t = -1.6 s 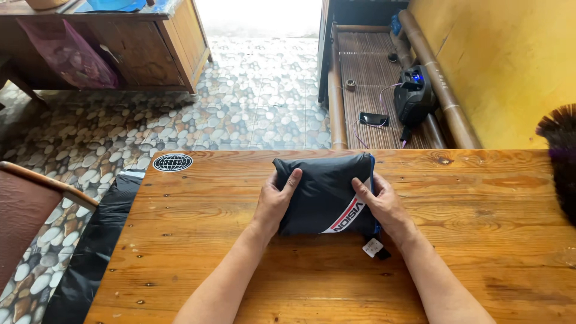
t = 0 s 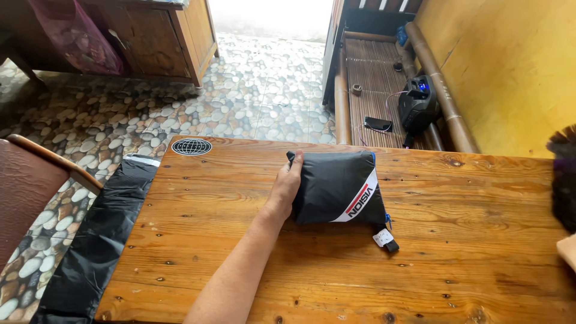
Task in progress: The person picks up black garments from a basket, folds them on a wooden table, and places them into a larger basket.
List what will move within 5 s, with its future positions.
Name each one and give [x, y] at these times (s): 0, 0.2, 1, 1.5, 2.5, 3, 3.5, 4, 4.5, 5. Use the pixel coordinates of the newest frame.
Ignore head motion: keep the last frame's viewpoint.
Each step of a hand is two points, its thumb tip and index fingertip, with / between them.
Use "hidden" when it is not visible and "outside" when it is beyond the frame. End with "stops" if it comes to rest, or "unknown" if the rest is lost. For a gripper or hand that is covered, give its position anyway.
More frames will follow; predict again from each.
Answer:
black VISION pouch: [336, 187] [337, 187] [360, 180] [391, 203] [376, 185] [346, 195] [349, 194] [357, 186] [348, 178] [361, 169]
feather duster with green handle: hidden [550, 192] [451, 199] [416, 213] outside stops
left hand: [300, 149]/[309, 162] [303, 151]/[311, 163] [340, 180]/[334, 165] [338, 215]/[371, 203] [349, 195]/[344, 170] [314, 153]/[315, 166] [325, 160]/[319, 165] [344, 167]/[329, 171] [342, 163]/[325, 166] [350, 181]/[332, 173]

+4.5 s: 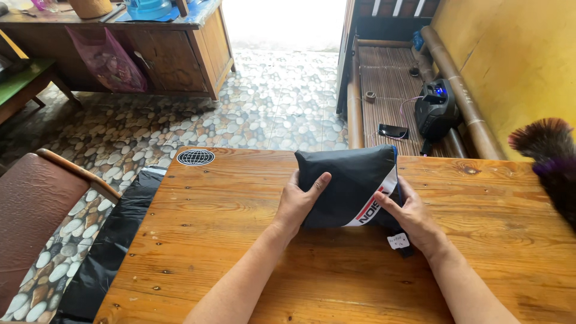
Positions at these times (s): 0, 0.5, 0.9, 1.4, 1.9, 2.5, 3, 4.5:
black VISION pouch: [347, 187] [361, 177] [363, 176] [358, 178] [349, 188] [351, 190] [347, 198] outside
left hand: [336, 170]/[321, 174] [345, 189]/[329, 181] [348, 185]/[335, 179] [340, 172]/[330, 175] [324, 164]/[319, 167] [325, 171]/[319, 170] [312, 171]/[310, 177] outside
right hand: [383, 193]/[388, 177] [388, 184]/[393, 170] [387, 185]/[393, 167] [380, 190]/[388, 169] [375, 199]/[383, 174] [379, 195]/[385, 170] [379, 187]/[381, 176] outside

